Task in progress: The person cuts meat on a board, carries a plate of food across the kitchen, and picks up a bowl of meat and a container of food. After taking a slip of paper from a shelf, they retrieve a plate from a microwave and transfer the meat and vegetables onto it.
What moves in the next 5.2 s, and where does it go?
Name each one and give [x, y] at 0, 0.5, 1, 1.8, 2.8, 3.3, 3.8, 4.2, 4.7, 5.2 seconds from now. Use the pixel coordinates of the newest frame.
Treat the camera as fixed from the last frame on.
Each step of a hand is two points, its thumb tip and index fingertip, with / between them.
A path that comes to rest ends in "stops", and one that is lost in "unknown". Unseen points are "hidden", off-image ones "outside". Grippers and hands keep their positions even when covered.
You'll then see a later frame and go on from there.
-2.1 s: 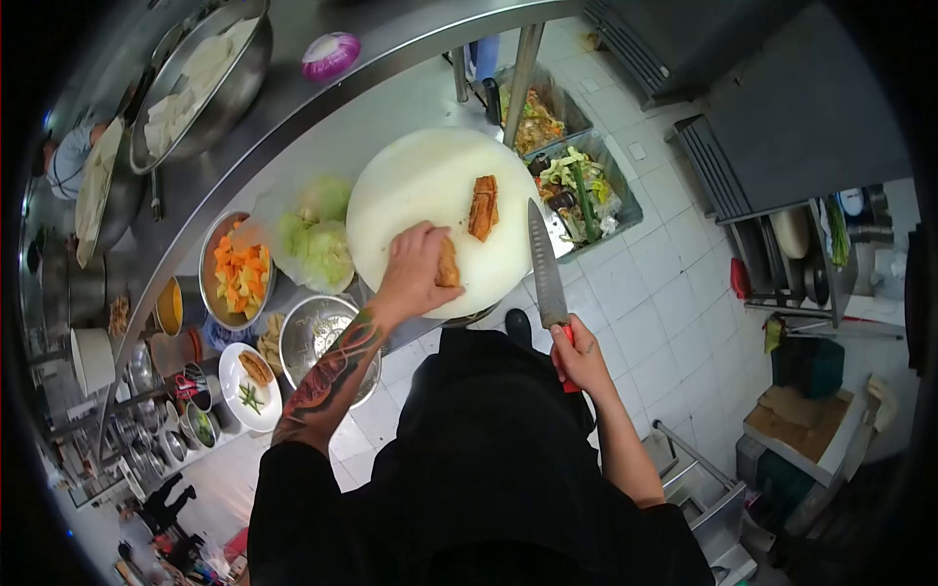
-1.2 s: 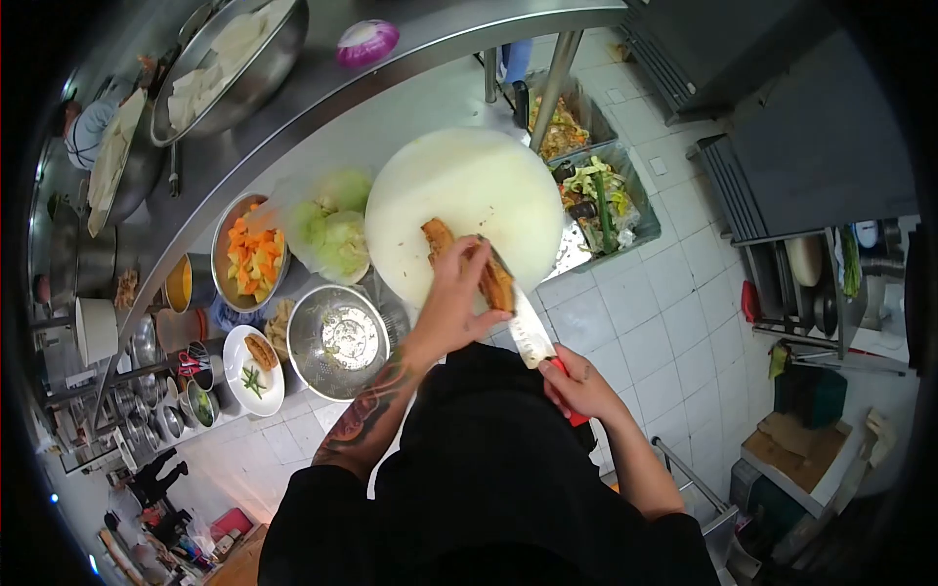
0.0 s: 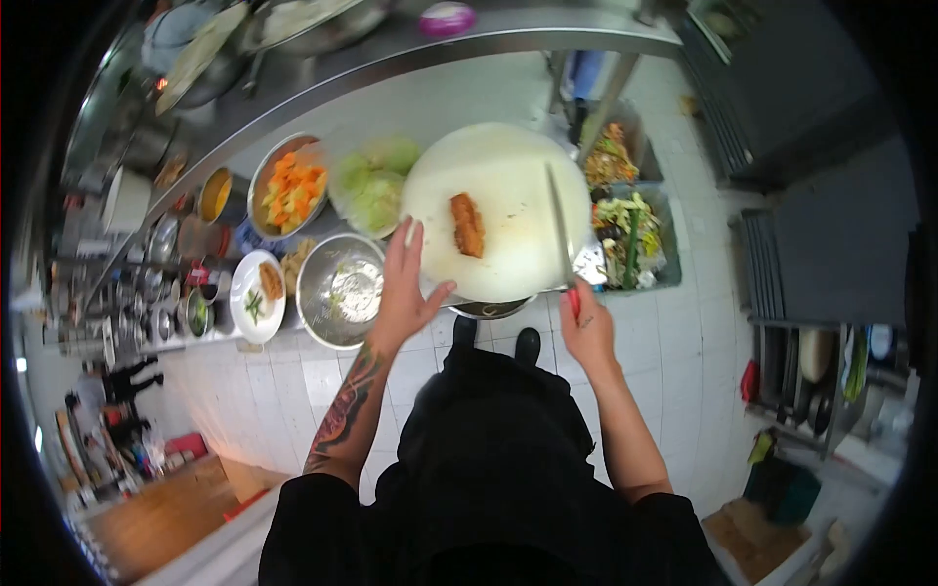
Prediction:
red-handled chef's knife: [564, 246] [535, 189] [538, 216] [538, 216] hidden hidden hidden hidden hidden hidden
white plate with rice, green beans and cutlet: [258, 296] [258, 296] [258, 296] [208, 357] [127, 402] [123, 401] [116, 418] [112, 430] [112, 439] [115, 456]
left hand: [452, 278]/[422, 219] [382, 451]/[358, 438] [310, 453]/[306, 448] [305, 500]/[310, 501] [140, 422]/[142, 419] [128, 416]/[132, 413] [126, 427]/[128, 428] [121, 439]/[122, 440] [120, 442]/[123, 445] [121, 459]/[126, 463]
right hand: [568, 295]/[573, 272] [543, 236]/[545, 210] [271, 365]/[280, 357] [230, 375]/[235, 356] [133, 391]/[135, 390] [118, 369]/[121, 369] [116, 399]/[119, 399] [114, 402]/[116, 403] [111, 426]/[113, 428] [116, 444]/[118, 447]

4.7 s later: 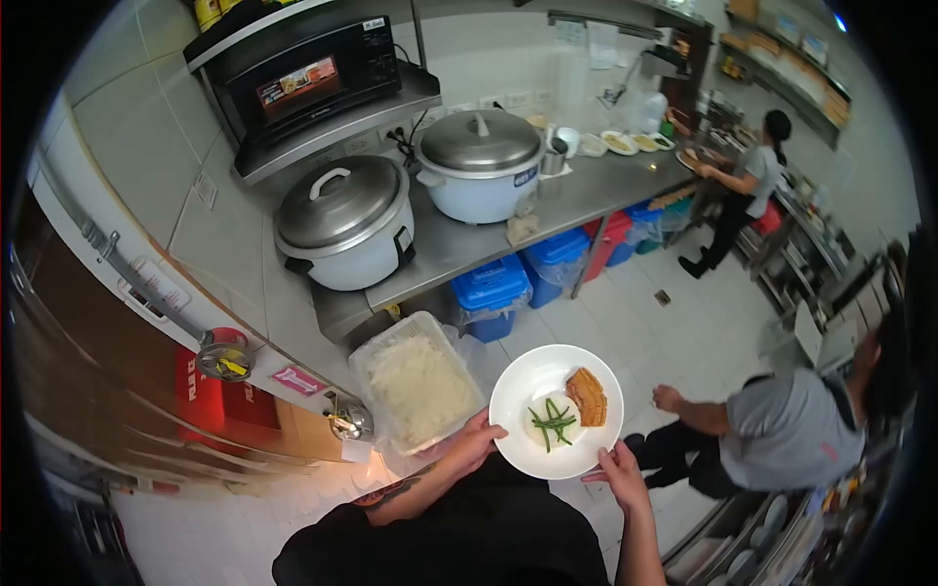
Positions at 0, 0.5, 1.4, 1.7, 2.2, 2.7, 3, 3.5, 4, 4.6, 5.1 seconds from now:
white plate with rice, green beans and cutlet: [555, 412] [610, 244] [625, 179] [628, 168] hidden hidden hidden hidden hidden hidden hidden
left hand: [505, 428]/[510, 403] [579, 257]/[567, 249] [550, 444]/[521, 460] [531, 447]/[510, 467] [458, 582]/outside [540, 577]/[556, 578] outside outside unknown
right hand: [601, 447]/[596, 435] [640, 283]/[633, 273] [631, 197]/[628, 196] [616, 197]/[610, 205] [532, 364]/[536, 361] outside [258, 550]/[261, 546] [230, 539]/[234, 540] outside unknown

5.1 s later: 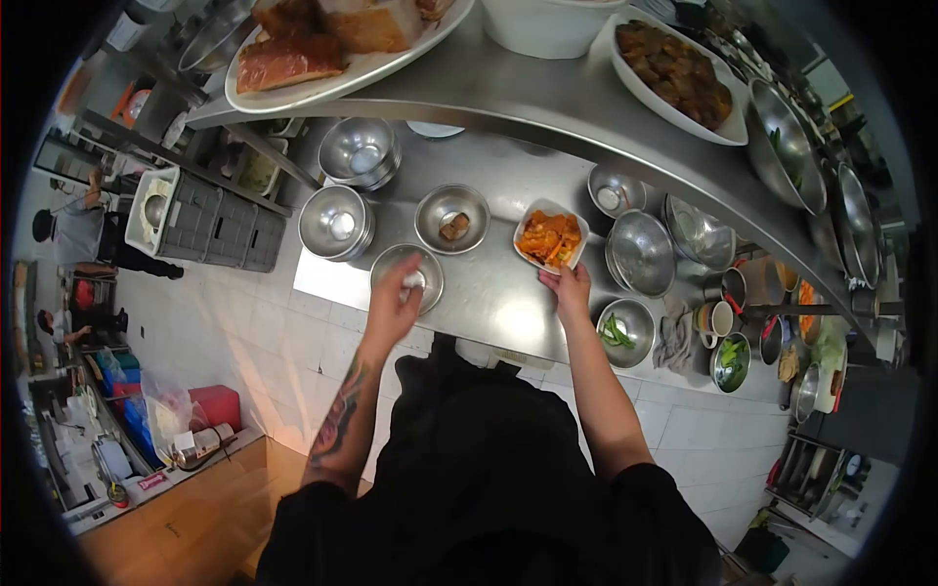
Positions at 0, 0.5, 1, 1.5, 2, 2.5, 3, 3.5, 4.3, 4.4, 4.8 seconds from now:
square white dish for orange food: [551, 237] [562, 260] stops
steel mixing bowl: [409, 278] [411, 288] [334, 221] stops
steel mixing bowl: [451, 220] [451, 220] [451, 220] [458, 225] [481, 284] [495, 298] [500, 307] [494, 301] [497, 301] [496, 301] [492, 290]
white bowl of noodle soup: [427, 104] [427, 104] [427, 104] [427, 104] [427, 104] [429, 97] [433, 113] [437, 154] [439, 161] [438, 161] [433, 196]
white underplate: [435, 129] [435, 129] [435, 129] [435, 129] [435, 129] [433, 118] [435, 133] [439, 174] [440, 180] [439, 181] [432, 214]
brown meat chunk: [460, 223] [460, 223] [460, 223] [466, 228] [491, 286] [504, 301] [509, 309] [503, 298] [505, 297] [505, 298] [501, 291]
brown meat chunk: [448, 231] [448, 231] [448, 231] [453, 235] [475, 291] [486, 304] [493, 313] [485, 304] [485, 303] [485, 303] [482, 295]
left hand: [417, 283]/[416, 255] [379, 273]/[379, 253] [286, 240]/[277, 226] [420, 207]/[413, 197] [434, 232]/[432, 214] [446, 130]/[455, 139] [444, 142]/[454, 152] [435, 190]/[442, 201] [436, 197]/[434, 205] [436, 198]/[436, 206] [428, 233]/[425, 243]
right hand: [564, 259]/[563, 254] [524, 318]/[516, 315] [495, 312]/[492, 310] [480, 240]/[484, 248] [505, 306]/[506, 309] [517, 324]/[515, 326] [524, 331]/[520, 332] [517, 319]/[516, 324] [518, 321]/[514, 323] [518, 321]/[514, 323] [512, 312]/[514, 322]

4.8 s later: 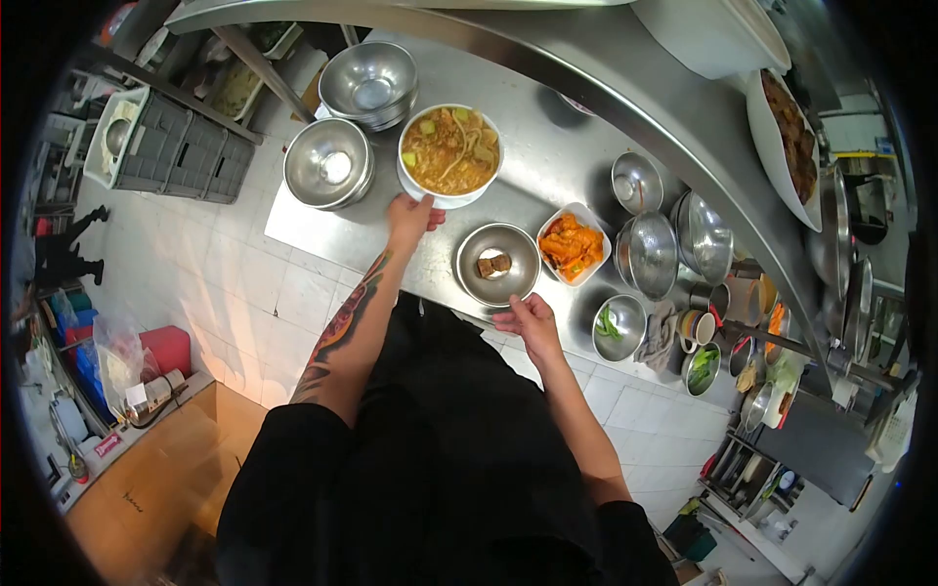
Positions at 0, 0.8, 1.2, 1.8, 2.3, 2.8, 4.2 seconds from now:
steel mixing bowl: [497, 265] [491, 264] [473, 276] [478, 280] [398, 259] [327, 162] [327, 162]
white bowl of noodle soup: [450, 151] [431, 181] [431, 181] [431, 181] [431, 181] [431, 181] [358, 288]
white underplate: [443, 170] [426, 199] [426, 199] [426, 199] [426, 199] [426, 199] [365, 298]
brown meat chunk: [501, 264] [493, 261] [437, 172] [431, 166] [431, 166] [431, 166] [363, 270]
brown meat chunk: [485, 268] [474, 271] [474, 271] [468, 282] [434, 200] [434, 200] [371, 311]
left hand: [432, 189]/[426, 199] [466, 273]/[456, 265] [441, 283]/[438, 276] [444, 283]/[438, 282] [349, 266]/[349, 265] [349, 227]/[350, 222] [315, 305]/[318, 280]
right hand: [516, 292]/[516, 302] [499, 269]/[496, 256] [443, 183]/[443, 164] [466, 278]/[471, 266] [518, 232]/[524, 221] [501, 178]/[495, 177] [426, 275]/[421, 263]

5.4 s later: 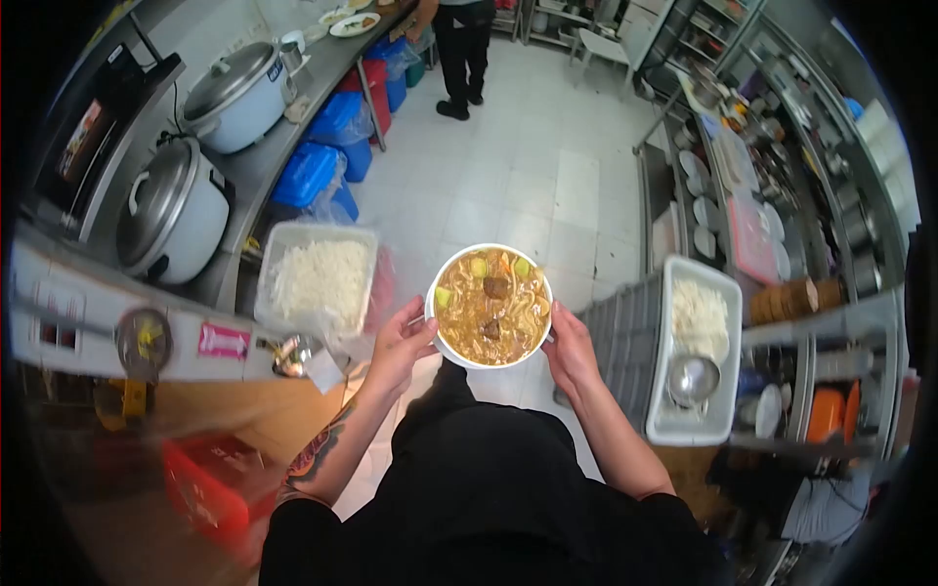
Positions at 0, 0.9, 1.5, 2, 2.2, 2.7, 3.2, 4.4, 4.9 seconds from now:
white bowl of noodle soup: [491, 305] [388, 38] [340, 40] [330, 50] stops
white underplate: [490, 315] [391, 51] [344, 51] [335, 61] stops
brown meat chunk: [497, 287] [386, 38] [339, 43] [327, 55] [326, 54] hidden hidden hidden hidden
brown meat chunk: [491, 330] [394, 55] [347, 54] [336, 64] [335, 58] hidden hidden hidden hidden
left hand: [434, 315]/[420, 297] [362, 59]/[358, 68] [326, 58]/[323, 64] [319, 67]/[316, 75] [324, 64]/[320, 75] [413, 185]/[414, 183] [548, 244]/[563, 271] outside outside
right hand: [558, 300]/[539, 294] [417, 27]/[409, 36] [360, 33]/[356, 40] [344, 46]/[342, 53] [351, 39]/[349, 47] [411, 92]/[414, 93] [352, 228]/[352, 233] [359, 534]/[363, 533] outside

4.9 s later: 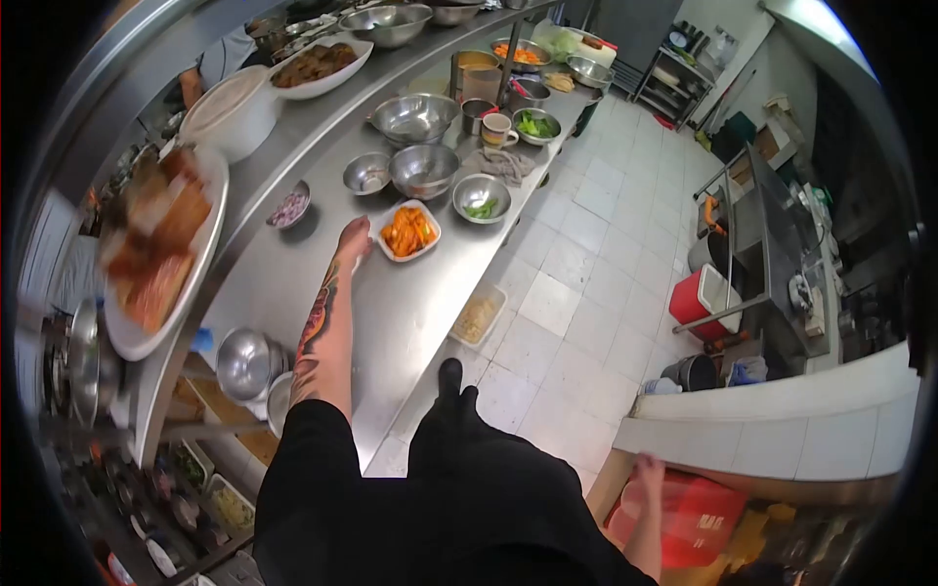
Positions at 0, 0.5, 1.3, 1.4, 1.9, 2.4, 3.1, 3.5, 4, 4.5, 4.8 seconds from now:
square white dish for orange food: [406, 230] [396, 254] [445, 547] [444, 578] outside outside hidden hidden hidden hidden hidden
small steel bowl: [368, 174] [368, 174] [286, 335] [279, 369] hidden hidden hidden hidden hidden hidden hidden
left hand: [368, 221]/[368, 218] [373, 280]/[373, 279] [473, 563]/[469, 562] outside outside outside unknown
right hand: [639, 457]/[638, 451] [525, 258]/[520, 259] [306, 314]/[312, 317] [299, 349]/[310, 349] [351, 552]/[356, 548] outside outside unknown

